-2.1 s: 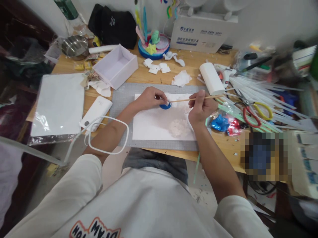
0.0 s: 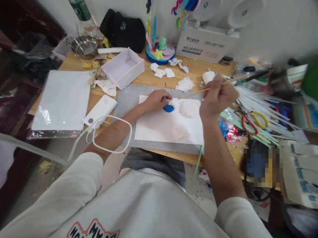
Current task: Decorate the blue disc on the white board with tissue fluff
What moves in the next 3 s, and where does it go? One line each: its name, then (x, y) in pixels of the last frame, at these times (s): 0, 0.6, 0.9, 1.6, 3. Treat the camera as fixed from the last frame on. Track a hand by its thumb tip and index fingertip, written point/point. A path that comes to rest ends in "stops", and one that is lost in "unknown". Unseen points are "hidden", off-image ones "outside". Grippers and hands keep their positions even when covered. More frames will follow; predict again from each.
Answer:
thin wooden stick: (203, 91) (210, 100) (211, 100) (210, 100) (207, 103)
small white tissue piece: hidden hidden (181, 84) (172, 92) (164, 108)
left hand: (167, 102)/(171, 101) (173, 88)/(179, 89) (174, 84)/(179, 85) (174, 88)/(173, 88) (162, 112)/(163, 108)
right hand: (219, 74)/(201, 91) (235, 94)/(211, 100) (236, 92)/(210, 100) (235, 91)/(210, 99) (211, 94)/(193, 103)

